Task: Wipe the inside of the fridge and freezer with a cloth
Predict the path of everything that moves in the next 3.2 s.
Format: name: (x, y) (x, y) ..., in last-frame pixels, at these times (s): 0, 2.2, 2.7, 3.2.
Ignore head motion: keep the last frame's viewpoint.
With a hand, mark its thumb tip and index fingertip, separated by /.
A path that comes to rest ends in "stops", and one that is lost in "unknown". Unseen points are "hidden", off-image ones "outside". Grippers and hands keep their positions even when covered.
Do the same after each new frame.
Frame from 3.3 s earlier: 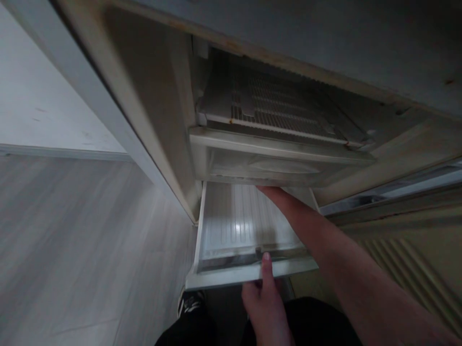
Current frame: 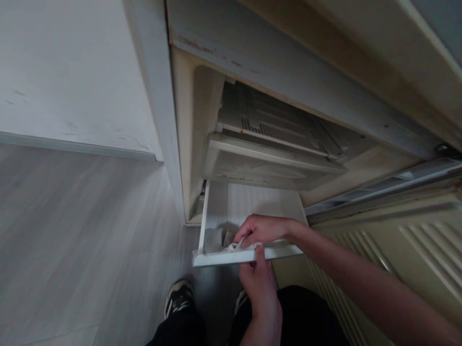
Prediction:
white cloth: (231, 239) hidden hidden (308, 330)
translucent white ribbed freezer drawer: (249, 219) (258, 194) stops
translucent white freezer drawer: hidden (240, 207) (241, 215) (242, 225)
left hand: (257, 243)/(253, 240) (232, 203)/(234, 205) unknown

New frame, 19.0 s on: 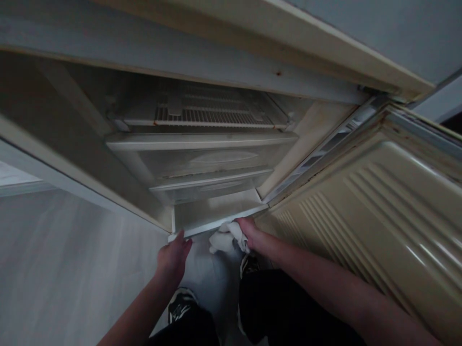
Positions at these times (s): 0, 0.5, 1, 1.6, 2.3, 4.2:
white cloth: hidden (225, 220) (236, 205) (306, 126) (272, 180) (173, 235)
translucent white freezer drawer: (218, 214) (212, 205) (212, 200) stops
left hand: (187, 231)/(182, 236) (187, 218)/(185, 213) (225, 210)/(219, 206) (269, 239)/(269, 243) (267, 235)/(271, 243) (272, 243)/(275, 246)

